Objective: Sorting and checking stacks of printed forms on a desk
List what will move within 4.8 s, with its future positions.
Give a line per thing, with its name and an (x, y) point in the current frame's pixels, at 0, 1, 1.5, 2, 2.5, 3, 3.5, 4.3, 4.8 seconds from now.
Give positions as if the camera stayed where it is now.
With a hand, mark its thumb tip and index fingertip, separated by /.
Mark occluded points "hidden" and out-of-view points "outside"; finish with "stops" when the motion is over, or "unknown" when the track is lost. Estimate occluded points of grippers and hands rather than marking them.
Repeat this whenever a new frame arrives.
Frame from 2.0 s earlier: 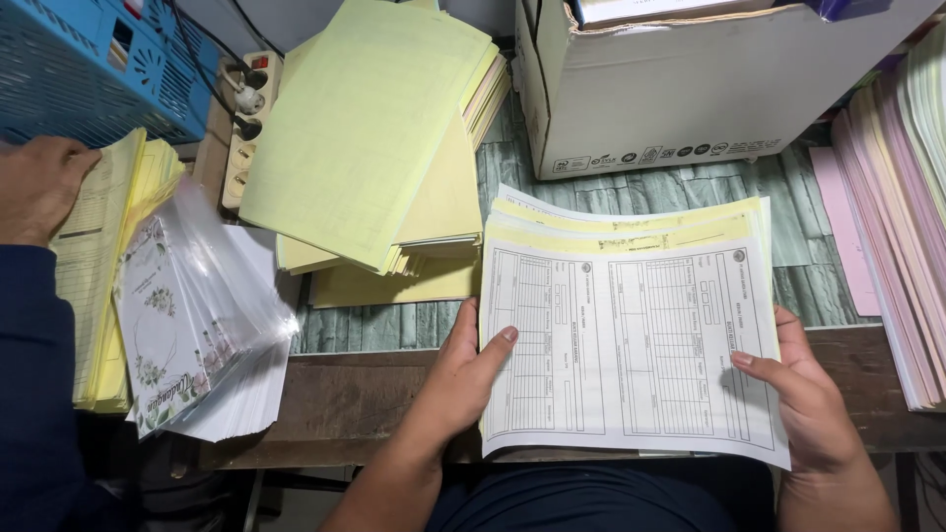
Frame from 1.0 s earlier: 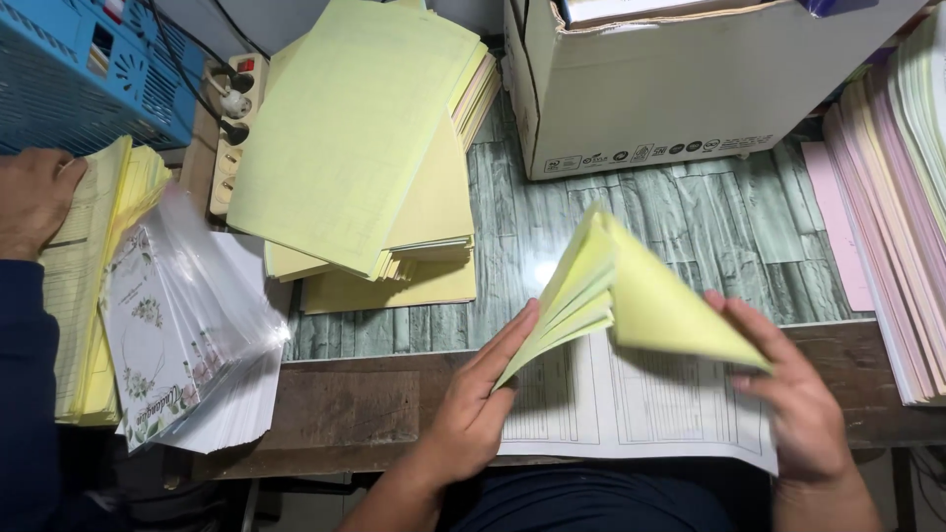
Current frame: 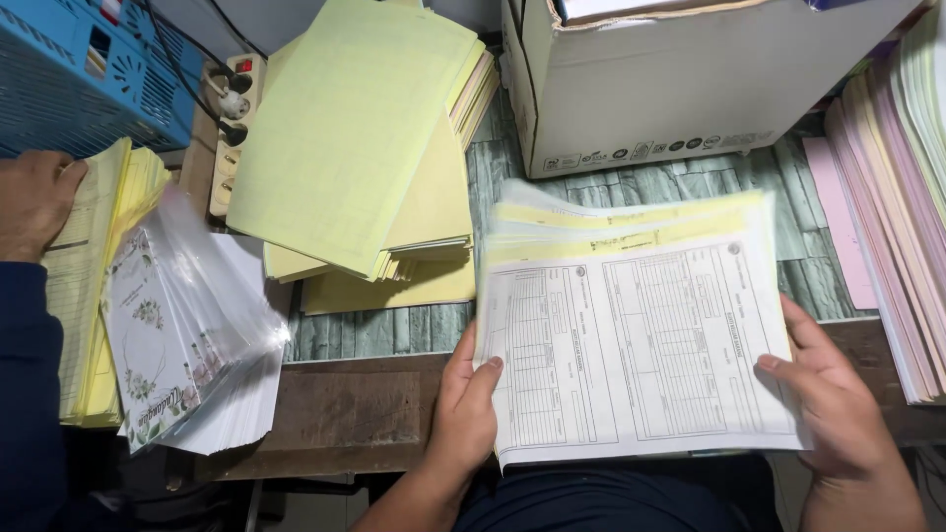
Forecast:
left hand: (495, 357)/(494, 305) (494, 352)/(479, 306) (495, 354)/(476, 306) (500, 354)/(478, 298) (484, 351)/(466, 301) (490, 353)/(471, 305) (500, 358)/(484, 303) (493, 360)/(475, 312) (495, 360)/(480, 309)
right hand: (758, 358)/(758, 294) (752, 278)/(768, 233) (707, 262)/(708, 231) (714, 290)/(729, 238) (762, 316)/(798, 252) (775, 337)/(766, 294) (749, 364)/(770, 314) (749, 375)/(755, 292) (763, 369)/(778, 300)

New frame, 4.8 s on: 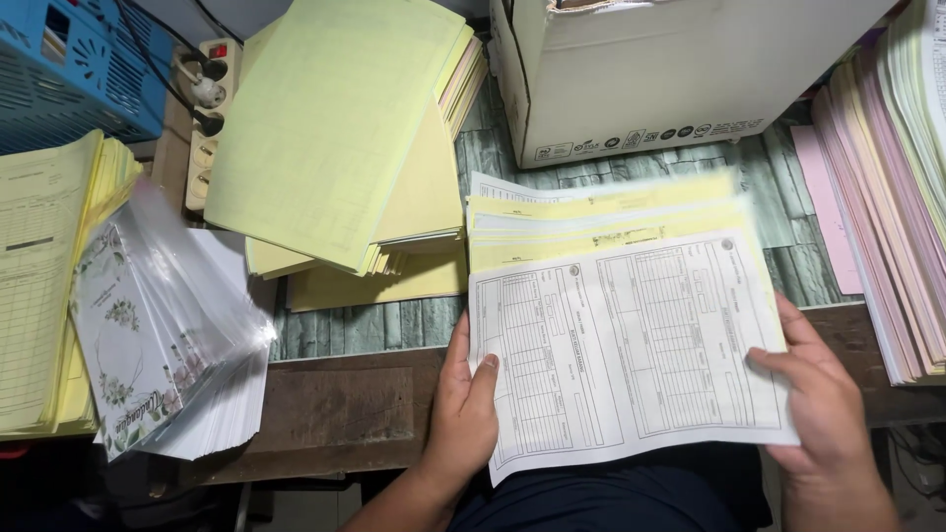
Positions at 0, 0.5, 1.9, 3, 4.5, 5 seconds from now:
stack of white and yellow printed forms: (624, 328) (609, 332) (620, 314) (681, 288) (667, 264) (637, 211)
left hand: (490, 355)/(474, 304) (488, 356)/(471, 305) (489, 355)/(473, 305) (454, 340)/(430, 304) (488, 316)/(479, 281) (438, 360)/(483, 300)
right hand: (755, 359)/(770, 290) (739, 379)/(751, 290) (744, 334)/(746, 264) (846, 326)/(914, 302) (790, 307)/(792, 314) (760, 320)/(784, 274)

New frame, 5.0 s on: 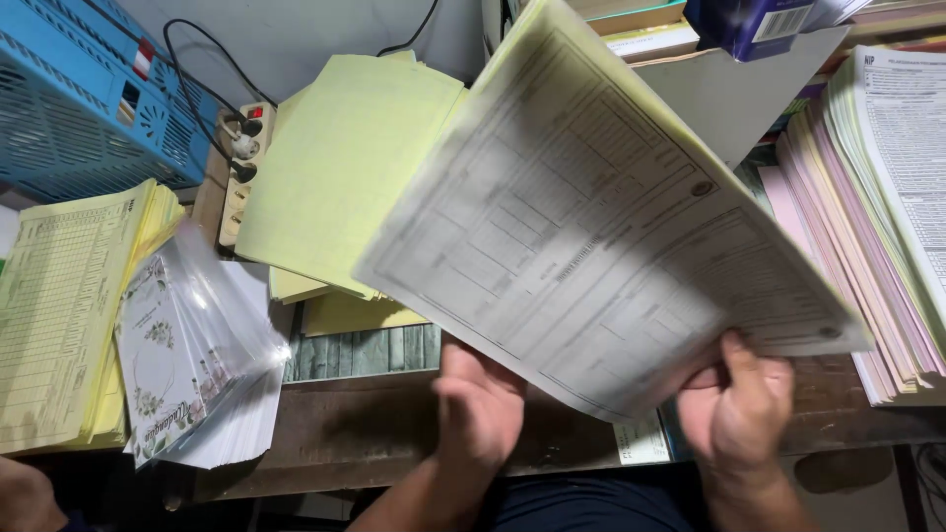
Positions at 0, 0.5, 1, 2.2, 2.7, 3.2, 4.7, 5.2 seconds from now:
stack of white and yellow printed forms: (606, 236) (572, 207) (654, 237) (654, 298) (646, 303) (628, 344) (596, 361) (598, 359)
left hand: (432, 364)/(473, 314) (491, 301)/(469, 266) (519, 296)/(494, 264) (465, 340)/(425, 366) (487, 333)/(469, 304) (477, 352)/(475, 315) (476, 367)/(475, 328) (492, 369)/(475, 331)
right hand: (728, 334)/(747, 293) (687, 335)/(696, 286) (676, 304)/(688, 283) (777, 330)/(792, 319) (744, 343)/(805, 314) (748, 348)/(764, 325) (725, 378)/(728, 330) (709, 394)/(715, 341)

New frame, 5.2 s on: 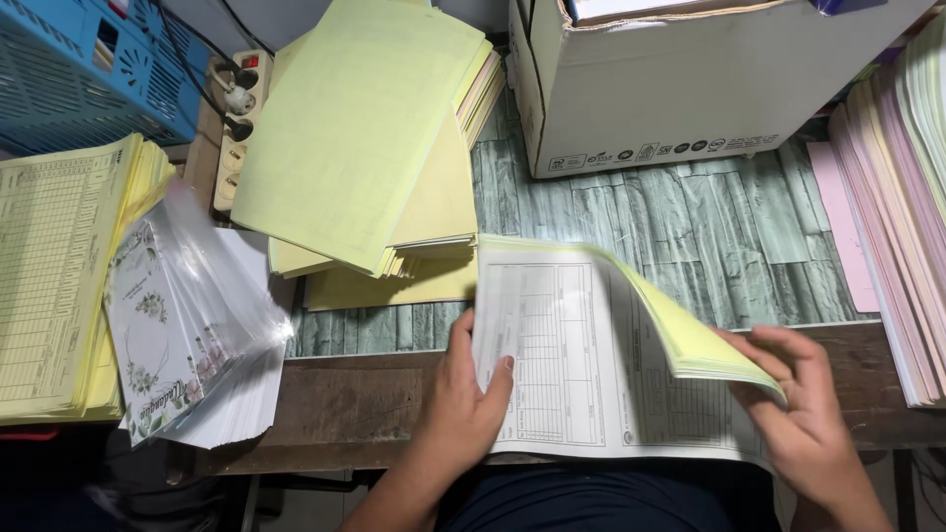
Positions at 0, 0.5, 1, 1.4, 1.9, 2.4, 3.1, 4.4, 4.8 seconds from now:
stack of white and yellow printed forms: (621, 352) (619, 341) (640, 348) (628, 339) (623, 341) (591, 342) (652, 334) (625, 312) (659, 289)
left hand: (506, 359)/(489, 317) (503, 350)/(503, 306) (512, 392)/(535, 318) (503, 370)/(520, 312) (498, 381)/(543, 330) (510, 362)/(503, 291) (529, 401)/(567, 335) (504, 335)/(500, 297) (489, 318)/(482, 311)
right hand: (737, 393)/(748, 338) (736, 391)/(745, 341) (736, 386)/(731, 303) (741, 364)/(750, 305) (716, 389)/(706, 317) (664, 428)/(652, 343) (731, 370)/(751, 290) (743, 346)/(746, 300) (800, 335)/(859, 299)

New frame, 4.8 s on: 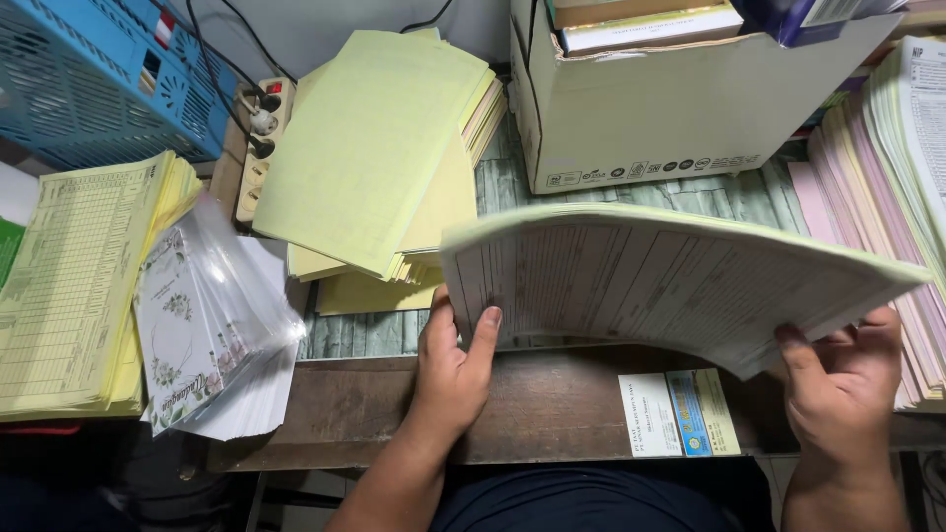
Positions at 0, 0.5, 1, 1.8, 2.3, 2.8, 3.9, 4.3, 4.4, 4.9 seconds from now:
stack of white and yellow printed forms: (650, 288) (643, 299) (643, 278) (648, 274) (634, 246) (578, 191) (664, 207) (627, 222) (635, 252) (646, 296)
left hand: (493, 313)/(487, 308) (480, 302)/(450, 277) (492, 306)/(481, 275) (498, 305)/(487, 286) (413, 285)/(468, 242) (504, 279)/(500, 270) (535, 276)/(543, 260) (544, 289)/(541, 262) (556, 311)/(554, 269) (590, 335)/(597, 304)
right hand: (785, 334)/(838, 299) (777, 320)/(815, 285) (765, 318)/(766, 326) (757, 323)/(780, 303) (735, 311)/(727, 295) (696, 346)/(697, 331) (690, 282)/(745, 243) (706, 290)/(722, 260) (723, 306)/(726, 250) (865, 402)/(783, 333)

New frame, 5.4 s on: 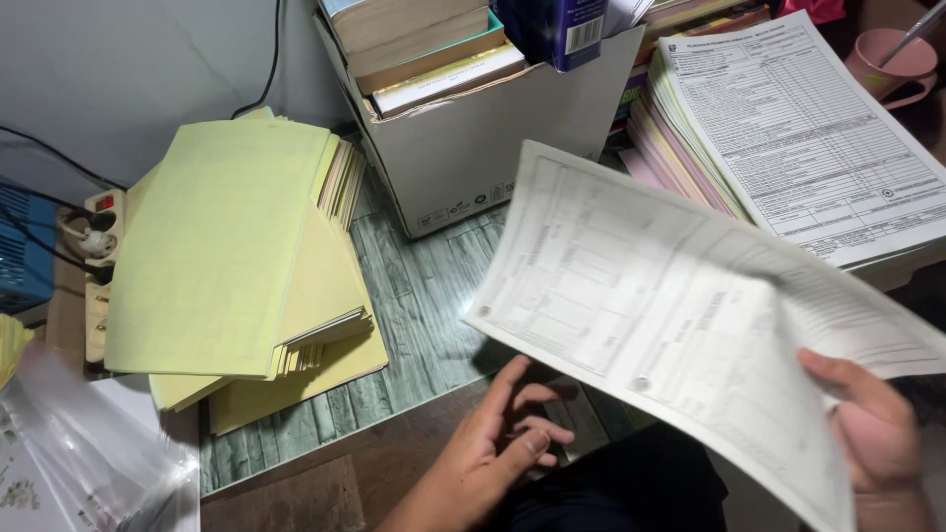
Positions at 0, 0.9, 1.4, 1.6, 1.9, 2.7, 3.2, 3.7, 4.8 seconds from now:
stack of white and yellow printed forms: (709, 318) (622, 323) (550, 336) (578, 328) (579, 309) (562, 294) (580, 341) (557, 361) (552, 302)
left hand: (544, 432)/(530, 346) (471, 359)/(450, 331) (418, 358)/(392, 334) (405, 366)/(380, 351) (403, 376)/(385, 355) (413, 341)/(389, 327) (422, 346)/(431, 316) (436, 365)/(423, 317) (412, 369)/(408, 323)
right hand: (802, 359)/(749, 355) (724, 391)/(724, 357) (665, 323)/(691, 279) (684, 318)/(723, 298) (688, 320)/(710, 314) (653, 311)/(678, 281) (695, 331)/(687, 308) (662, 344)/(647, 301) (672, 336)/(685, 351)

